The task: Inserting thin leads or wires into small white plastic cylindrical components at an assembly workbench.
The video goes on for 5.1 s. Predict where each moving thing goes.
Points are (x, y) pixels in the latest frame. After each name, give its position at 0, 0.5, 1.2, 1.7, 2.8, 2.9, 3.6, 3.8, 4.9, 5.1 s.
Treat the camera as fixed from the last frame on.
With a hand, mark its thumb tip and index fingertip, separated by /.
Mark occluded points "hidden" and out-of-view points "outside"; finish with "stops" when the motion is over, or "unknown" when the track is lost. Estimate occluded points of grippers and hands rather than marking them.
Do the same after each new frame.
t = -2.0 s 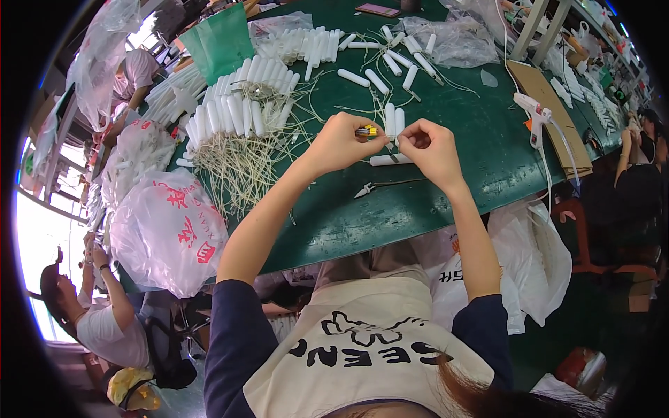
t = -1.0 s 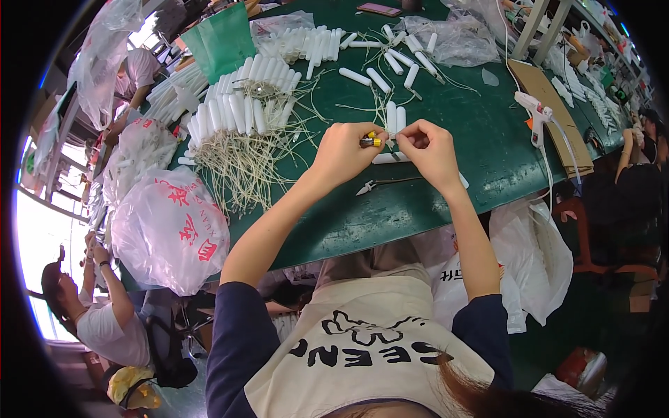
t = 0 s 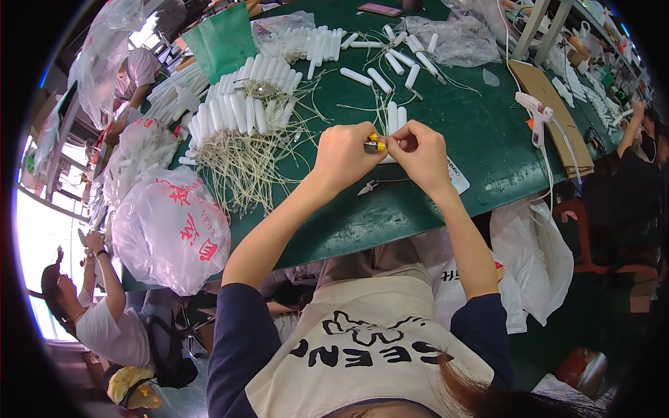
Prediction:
yellow and black batteries: (374, 143) (354, 135) (364, 154) (360, 155) (369, 166) (369, 170) (354, 163) (349, 152) (304, 119) (310, 116)
white plastic tube with lead: (380, 80) (380, 80) (380, 80) (380, 80) (380, 80) (380, 80) (380, 80) (380, 80) (371, 107) (373, 100)
thin beige lead wires: (386, 138) (384, 141) (381, 144) (380, 150) (379, 154) (379, 154) (372, 156) (370, 155) (355, 120) (347, 121)
left hand: (382, 144)/(373, 139) (375, 139)/(374, 144) (378, 150)/(366, 150) (375, 158)/(362, 156) (375, 162)/(364, 157) (376, 163)/(366, 159) (369, 159)/(358, 160) (367, 151)/(355, 157) (329, 115)/(329, 128) (336, 115)/(334, 126)
right hand: (390, 139)/(397, 140) (391, 142)/(391, 144) (386, 148)/(394, 148) (386, 150)/(388, 151) (383, 155)/(386, 155) (384, 153)/(386, 154) (379, 156)/(382, 153) (380, 155)/(381, 151) (381, 122)/(382, 119) (364, 118)/(362, 115)

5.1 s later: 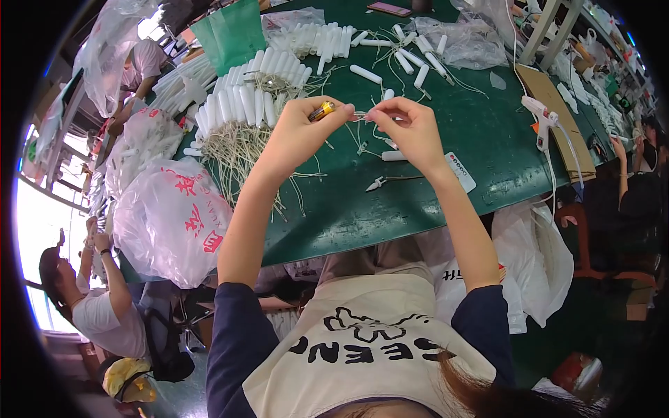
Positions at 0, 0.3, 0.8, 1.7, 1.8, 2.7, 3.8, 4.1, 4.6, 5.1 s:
yellow and black batteries: (323, 110) (322, 100) (338, 88) (338, 110) (320, 98) (345, 119) (403, 187) (413, 217) (423, 205) (432, 193)
white plastic tube with lead: (394, 156) (394, 156) (394, 156) (405, 151) (396, 145) (363, 109) (437, 242) (424, 231) (423, 221) (448, 218)
white plastic tube with lead: (388, 96) (386, 96) (389, 103) (393, 114) stops
thin beige lead wires: (360, 116) (355, 113) (362, 112) (450, 109) (451, 112) (439, 134) (458, 141) stops
left hand: (350, 109)/(347, 121) (347, 97)/(349, 111) (369, 90)/(366, 100) (355, 116)/(351, 116) (343, 102)/(342, 107) (347, 126)/(354, 115) (390, 164)/(395, 141) (400, 190)/(418, 171) (407, 196)/(429, 164) (421, 168)/(436, 139)
right hand: (376, 114)/(374, 111) (364, 115)/(360, 109) (370, 116)/(365, 109) (492, 98)/(483, 100) (493, 102)/(485, 102) (457, 141)/(461, 145) (437, 261)/(424, 235) (410, 249)/(404, 229) (410, 235)/(412, 213) (432, 226)/(433, 205)

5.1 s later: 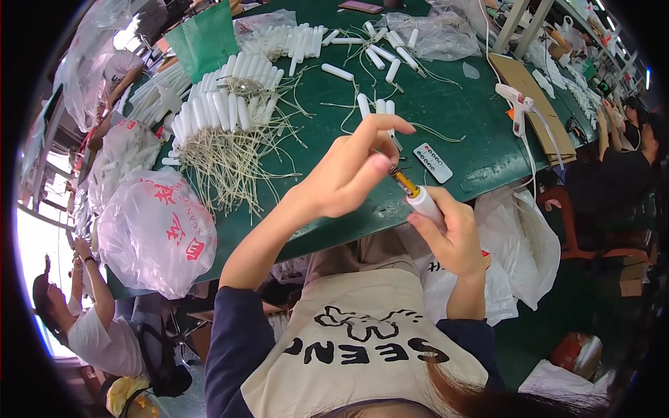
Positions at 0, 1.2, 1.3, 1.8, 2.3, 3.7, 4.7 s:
white plastic tube with lead: (425, 207) (414, 217) (417, 213) (412, 219) (405, 229) (359, 279) (382, 228)
flame-tip bulb with brass rod: hidden (401, 190) (407, 194) (393, 221) (386, 222) (352, 281) (366, 230)
small white remote control: (433, 163) (433, 163) (433, 163) (433, 163) (430, 162) (435, 242) (428, 160)
left hand: (391, 158)/(406, 130) (405, 184)/(403, 186) (406, 194)/(403, 190) (405, 214)/(412, 214) (390, 219)/(402, 226) (357, 285)/(366, 289) (376, 229)/(388, 232)
right hand: (409, 216)/(409, 195) (407, 234)/(399, 223) (407, 229)/(398, 218) (400, 238)/(397, 220) (433, 165)/(436, 157) (428, 234)/(435, 249) (389, 226)/(385, 211)

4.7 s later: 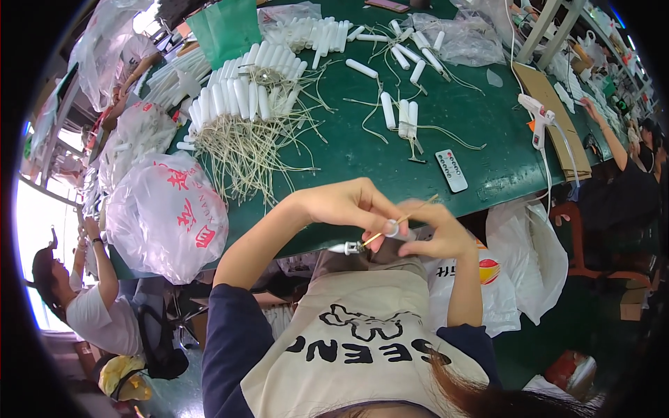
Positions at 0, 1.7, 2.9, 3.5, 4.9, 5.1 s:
yellow and black batteries: hidden hidden (219, 40) hidden hidden (373, 86)
white plastic tube with lead: (398, 231) (419, 186) (229, 34) hidden hidden hidden
white plastic tube with lead: (388, 111) (388, 111) (388, 111) (388, 111) (386, 109) (386, 87)
flame-tip bulb with brass rod: (383, 232) (402, 169) (390, 177) stops
left hand: (393, 232)/(404, 236) (391, 154)/(392, 188) (237, 38)/(217, 60) (247, 51)/(231, 59) (381, 121)/(388, 120) (382, 92)/(388, 84)
right hand: (405, 229)/(401, 213) (432, 197)/(429, 178) (419, 189)/(419, 183) (426, 198)/(424, 193) (427, 209)/(428, 206) (430, 210)/(431, 207)

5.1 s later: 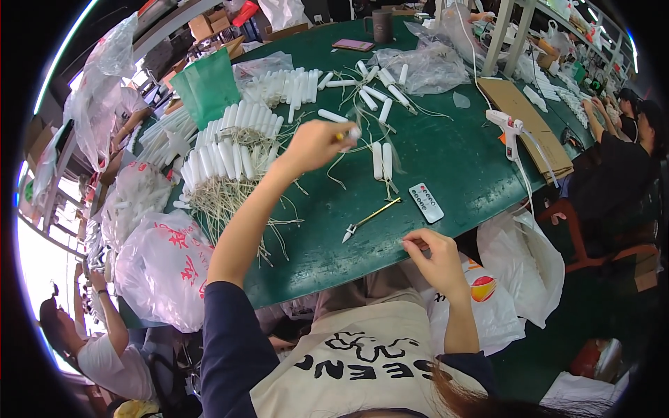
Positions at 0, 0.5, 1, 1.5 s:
yellow and black batteries: (341, 136) (366, 216) (375, 251) hidden
white plastic tube with lead: (352, 136) (398, 256) (448, 295) (409, 267)
left hand: (349, 141)/(355, 132) (395, 213)/(411, 233) (384, 224)/(398, 238) (383, 249)/(403, 221)
right hand: (407, 243)/(408, 240) (391, 266)/(400, 274) (424, 305)/(437, 281) (396, 277)/(404, 253)

